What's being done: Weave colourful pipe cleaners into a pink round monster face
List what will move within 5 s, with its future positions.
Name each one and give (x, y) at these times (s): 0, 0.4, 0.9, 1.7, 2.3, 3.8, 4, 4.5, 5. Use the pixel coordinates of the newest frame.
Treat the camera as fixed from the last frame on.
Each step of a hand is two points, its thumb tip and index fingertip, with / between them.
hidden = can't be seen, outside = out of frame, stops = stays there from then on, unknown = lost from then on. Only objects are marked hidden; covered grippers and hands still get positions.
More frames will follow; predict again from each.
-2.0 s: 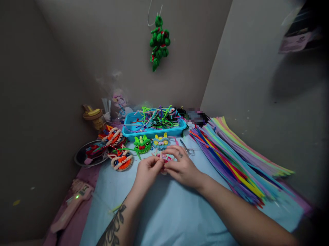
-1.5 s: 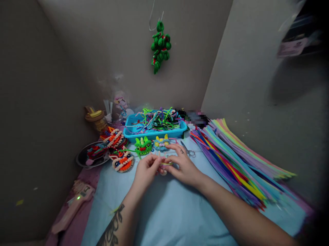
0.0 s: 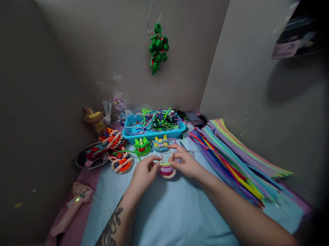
pink round pipe-cleaner monster face: (167, 171) (167, 174) (156, 158) (147, 142) (141, 117) (153, 119) (154, 119) (148, 117) (160, 122)
yellow-green pipe cleaner: (164, 164) (167, 165) (146, 185) (154, 185) (153, 155) (133, 159) (121, 162) (185, 137) (201, 124)
left hand: (158, 165)/(162, 162) (164, 166)/(163, 170) (148, 155)/(150, 155) (143, 151)/(142, 150) (134, 125)/(133, 125) (145, 121)/(149, 120) (146, 124)/(150, 122) (153, 126)/(141, 124) (173, 136)/(163, 127)
right hand: (171, 163)/(170, 166) (168, 164)/(170, 167) (173, 152)/(169, 144) (176, 146)/(175, 145) (157, 130)/(157, 132) (161, 115)/(160, 111) (162, 114)/(162, 112) (158, 114)/(153, 115) (162, 113)/(156, 116)

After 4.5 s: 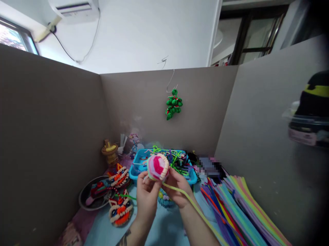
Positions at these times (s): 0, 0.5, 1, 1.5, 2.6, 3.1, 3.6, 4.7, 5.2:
pink round pipe-cleaner monster face: (158, 167) (168, 176) (158, 167) (158, 166) (155, 174) (156, 175) (156, 175) (155, 176) (154, 173)
yellow-green pipe cleaner: (194, 206) (214, 194) (109, 183) (149, 216) (177, 230) (170, 229) (174, 231) (170, 231) (171, 229)
left hand: (161, 180)/(150, 174) (181, 199)/(172, 183) (152, 176)/(154, 168) (152, 173)/(146, 162) (160, 184)/(154, 161) (163, 187)/(156, 163) (162, 186)/(155, 163) (158, 183)/(154, 163) (160, 181)/(152, 160)
right hand: (168, 168)/(163, 164) (172, 166)/(166, 166) (164, 172)/(167, 168) (162, 173)/(166, 165) (164, 182)/(165, 168) (166, 185)/(167, 175) (166, 185)/(167, 175) (164, 183)/(167, 168) (161, 180)/(162, 183)

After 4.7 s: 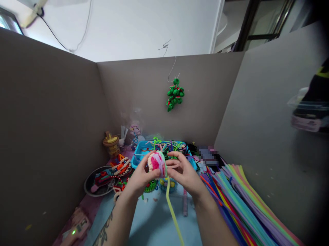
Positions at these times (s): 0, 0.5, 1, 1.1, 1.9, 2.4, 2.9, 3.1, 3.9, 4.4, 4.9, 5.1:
pink round pipe-cleaner monster face: (157, 164) (156, 161) (158, 163) (157, 162) (159, 163) (150, 160) (154, 162) (155, 162) (164, 152) (157, 152) stops
yellow-green pipe cleaner: (172, 211) (173, 210) (181, 212) (182, 210) (179, 203) (167, 205) (179, 156) (173, 135) (192, 146) (190, 151) (183, 151) (180, 148)
left hand: (161, 170)/(156, 152) (162, 168)/(153, 150) (165, 171)/(155, 151) (162, 170)/(153, 150) (161, 171)/(155, 152) (154, 161)/(149, 151) (157, 165)/(152, 153) (159, 166)/(153, 153) (167, 170)/(167, 168) (160, 163)/(159, 160) (159, 162)/(160, 158) (160, 163)/(160, 160)
right hand: (166, 169)/(168, 157) (163, 168)/(164, 170) (166, 172)/(166, 176) (166, 172)/(165, 170) (176, 157)/(176, 161) (170, 168)/(168, 164) (165, 167)/(164, 163) (166, 164)/(166, 166) (171, 156)/(172, 162) (164, 159)/(164, 162) (167, 158)/(170, 161) (167, 158)/(166, 159)

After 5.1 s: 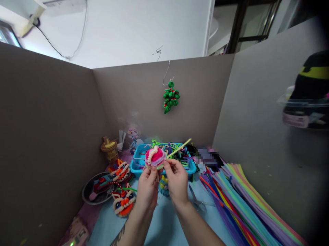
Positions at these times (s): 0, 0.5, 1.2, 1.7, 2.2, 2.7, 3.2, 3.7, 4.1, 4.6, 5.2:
yellow-green pipe cleaner: (177, 150) (174, 148) (159, 210) (158, 199) (155, 210) (177, 207) (156, 205) (177, 151) (187, 158) (193, 170) (198, 172)
left hand: (158, 166)/(158, 164) (158, 168)/(156, 165) (156, 164)/(158, 162) (158, 166)/(157, 166) (159, 167)/(159, 163) (160, 168)/(162, 166) (157, 165)/(158, 158) (159, 166)/(159, 158) (150, 164)/(153, 158) (152, 166)/(153, 158) (155, 166)/(156, 156)
right hand: (165, 161)/(165, 162) (166, 165)/(162, 162) (158, 167)/(156, 168) (165, 169)/(162, 168) (167, 168)/(163, 169) (161, 171)/(165, 177) (158, 170)/(162, 172) (163, 166)/(164, 168) (169, 161)/(173, 158) (173, 160)/(171, 158) (169, 161)/(169, 161)

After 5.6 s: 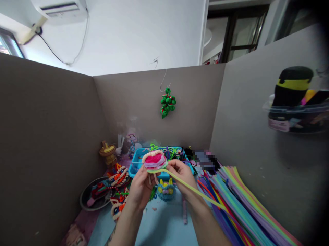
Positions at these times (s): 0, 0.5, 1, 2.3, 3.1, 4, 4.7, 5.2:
pink round pipe-cleaner monster face: (155, 161) (154, 160) (158, 161) (153, 178) (161, 186) (158, 179) (159, 188) (161, 199)
yellow-green pipe cleaner: (191, 189) (191, 168) (183, 159) (159, 156) (149, 162) (142, 173) (140, 170) (147, 174)
left hand: (151, 168)/(152, 159) (152, 169)/(151, 161) (155, 170)/(156, 166) (161, 184)/(158, 164) (157, 179)/(159, 182) (157, 178)/(162, 178) (157, 175)/(159, 180) (162, 184)/(159, 191)
right hand: (164, 166)/(166, 167) (168, 165)/(167, 167) (171, 161)/(175, 162) (159, 175)/(157, 174) (162, 175)/(162, 177) (159, 176)/(159, 175) (159, 181)/(160, 181) (158, 194)/(162, 196)

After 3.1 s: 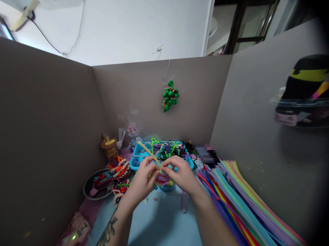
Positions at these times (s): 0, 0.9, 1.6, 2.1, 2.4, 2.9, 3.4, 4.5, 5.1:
pink round pipe-cleaner monster face: (162, 178) (159, 171) (160, 180) (163, 190) (165, 178) (165, 181) (163, 181) (164, 172) (160, 170)
yellow-green pipe cleaner: (151, 154) (144, 165) (142, 162) (149, 166) (151, 156) (158, 157) (162, 156) (169, 188) (175, 185)
left hand: (158, 171)/(161, 174) (159, 170)/(163, 170) (159, 167)/(160, 172) (164, 176)/(160, 182) (157, 168)/(153, 165) (159, 172)/(166, 170) (161, 174)/(164, 168) (156, 166)/(154, 167) (153, 166)/(153, 170)
right hand: (163, 168)/(163, 169) (161, 169)/(160, 167) (160, 173)/(162, 173) (160, 185)/(163, 187) (165, 168)/(169, 169) (162, 170)/(162, 173) (162, 169)/(161, 171) (160, 174)/(156, 176) (166, 167)/(164, 165)

